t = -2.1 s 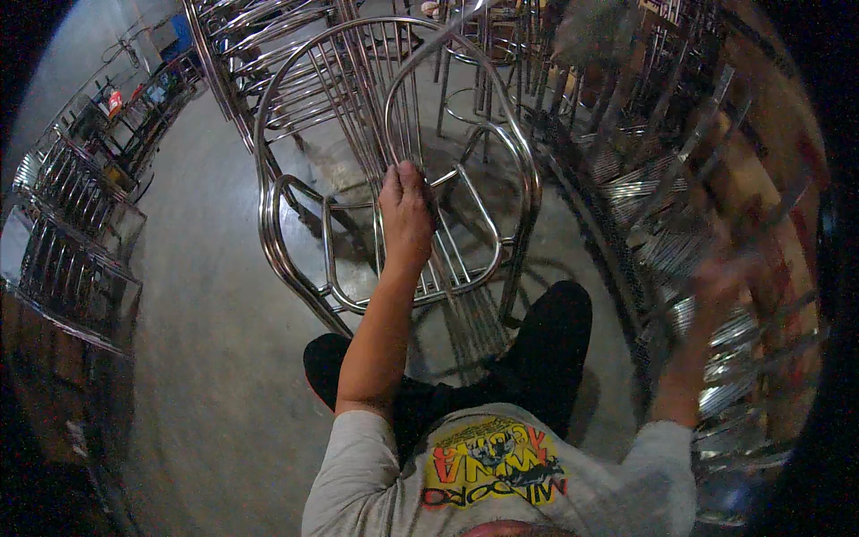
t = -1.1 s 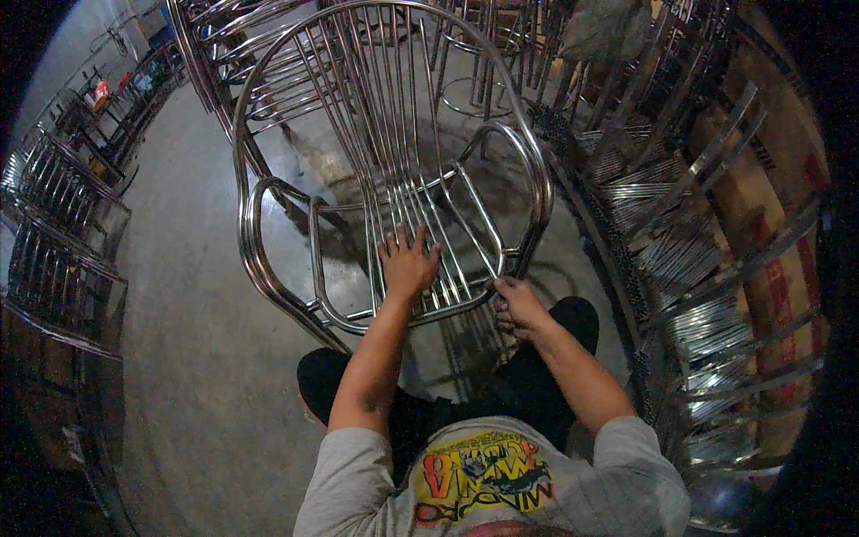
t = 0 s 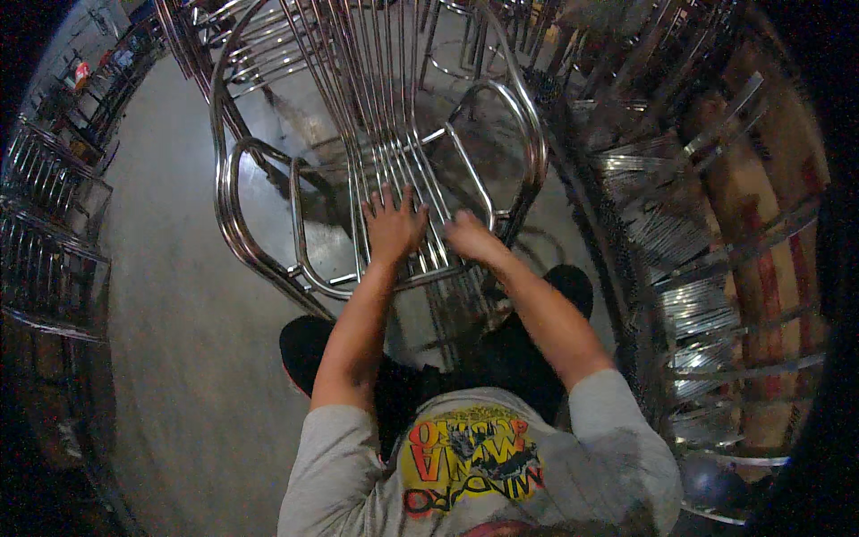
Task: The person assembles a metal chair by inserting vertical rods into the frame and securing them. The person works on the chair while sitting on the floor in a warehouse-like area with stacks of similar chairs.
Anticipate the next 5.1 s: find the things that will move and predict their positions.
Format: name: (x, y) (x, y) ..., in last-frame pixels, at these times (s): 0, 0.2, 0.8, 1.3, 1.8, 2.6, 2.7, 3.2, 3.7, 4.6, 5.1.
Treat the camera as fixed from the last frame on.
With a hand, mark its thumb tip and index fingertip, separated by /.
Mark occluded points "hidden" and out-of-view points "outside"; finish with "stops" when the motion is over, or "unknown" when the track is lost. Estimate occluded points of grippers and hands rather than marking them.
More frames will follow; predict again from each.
bent chrome rod: hidden hidden hidden hidden hidden hidden hidden (659, 394) (697, 411) (333, 68) (331, 167)
left hand: (425, 208)/(405, 184) (425, 208)/(404, 184) (425, 208)/(403, 185) (424, 205)/(404, 183) (417, 207)/(403, 185) (399, 213)/(396, 191) (394, 214)/(394, 193) (392, 209)/(392, 187) (404, 209)/(395, 186) (353, 140)/(355, 145) (351, 186)/(359, 194)
right hand: (446, 222)/(453, 229) (440, 219)/(455, 225) (449, 217)/(464, 217) (450, 218)/(464, 219) (456, 232)/(468, 225) (690, 332)/(683, 338) (683, 379)/(683, 388) (646, 412)/(646, 419) (692, 416)/(690, 426) (716, 202)/(729, 177) (390, 276)/(389, 263)

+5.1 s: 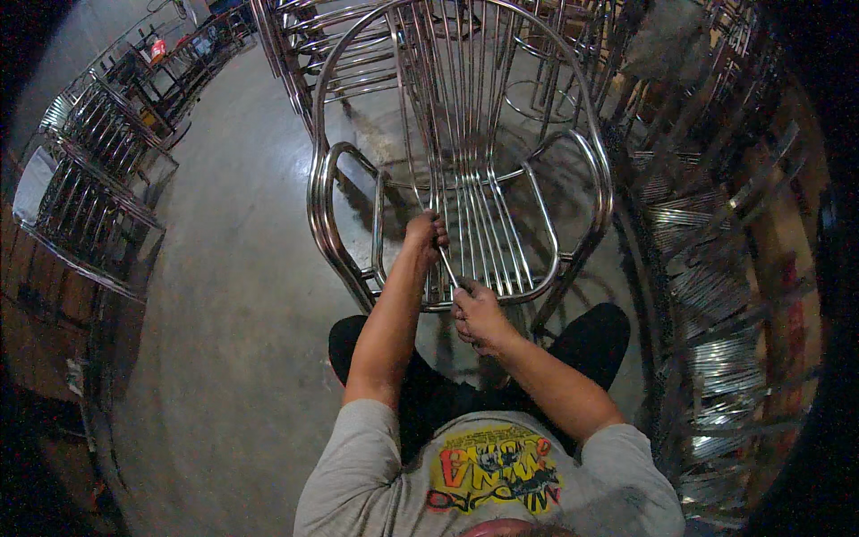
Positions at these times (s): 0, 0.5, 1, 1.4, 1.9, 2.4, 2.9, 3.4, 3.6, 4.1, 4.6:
bent chrome rod: (413, 185) (412, 186) (421, 180) (412, 176) (415, 176) (413, 186) (391, 172) (358, 166) (354, 169) stops
bent chrome rod: hidden hidden hidden hidden hidden hidden hidden (659, 520) (660, 513) (660, 499) (660, 498)
left hand: (427, 206)/(434, 215) (428, 209)/(434, 217) (434, 205)/(442, 215) (416, 234)/(414, 237) (418, 225)/(419, 226) (411, 241)/(409, 238) (388, 210)/(383, 220) (372, 196)/(364, 205) (366, 198)/(357, 206) (358, 207)/(350, 214) (355, 211)/(341, 209)
right hand: (455, 293)/(454, 281) (455, 288)/(458, 277) (450, 279)/(450, 276) (430, 275)/(434, 258) (442, 292)/(441, 264) (440, 293)/(439, 267) (707, 499)/(703, 498) outside outside outside outside

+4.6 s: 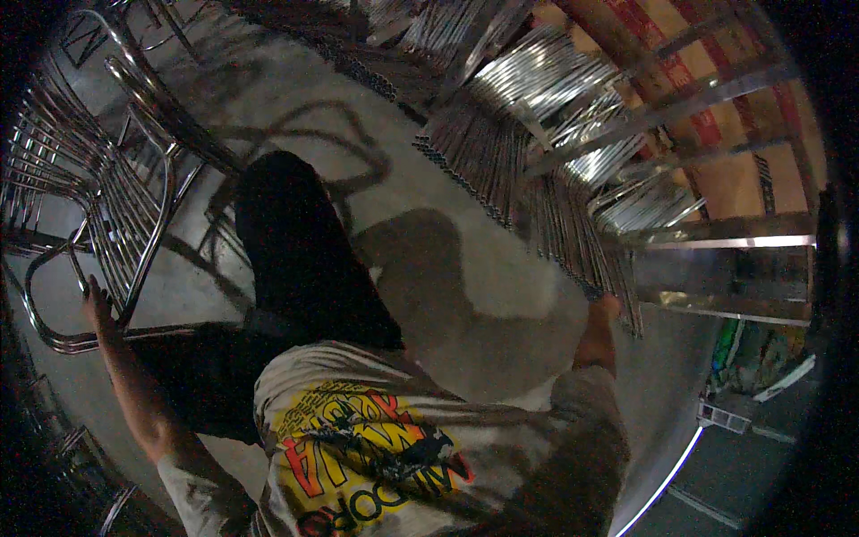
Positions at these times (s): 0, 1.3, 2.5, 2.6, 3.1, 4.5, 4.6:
bent chrome rod: (72, 248) hidden hidden hidden (100, 201) stops
bent chrome rod: (591, 235) hidden hidden hidden (111, 113) (120, 120) (121, 121)
right hand: (598, 297)/(606, 293) (747, 112)/(749, 96) (53, 283)/(75, 302) (58, 292)/(78, 315) (208, 186)/(218, 183) (176, 164)/(196, 150) (177, 162)/(196, 148)

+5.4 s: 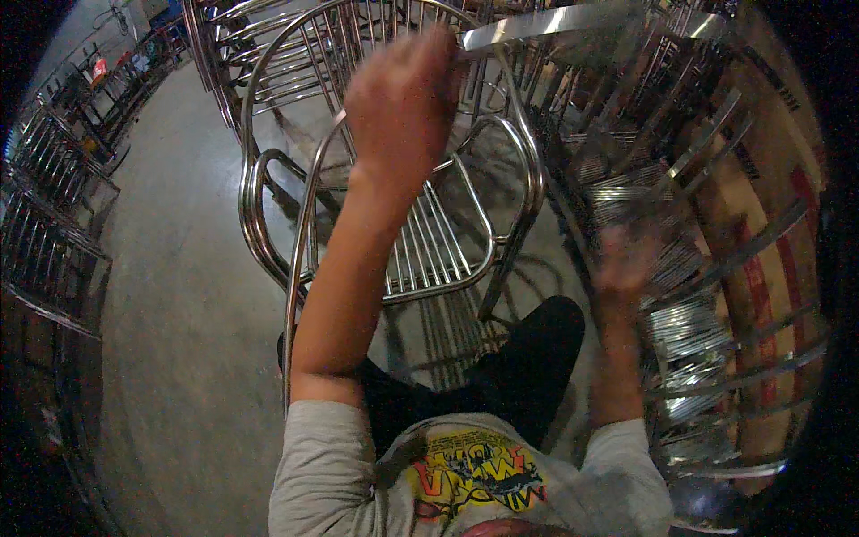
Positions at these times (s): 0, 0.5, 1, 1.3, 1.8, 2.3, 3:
bent chrome rod: (467, 43) (414, 151) (440, 167) (443, 161) (446, 158) (427, 163) (427, 158)
left hand: (454, 65)/(441, 55) (416, 111)/(389, 92) (428, 228)/(418, 206) stops
right hand: (594, 238)/(621, 214) (444, 281)/(442, 271) (482, 251)/(483, 260) (481, 239)/(478, 248) (479, 225)/(478, 234) (457, 232)/(468, 235) (463, 220)/(468, 219)

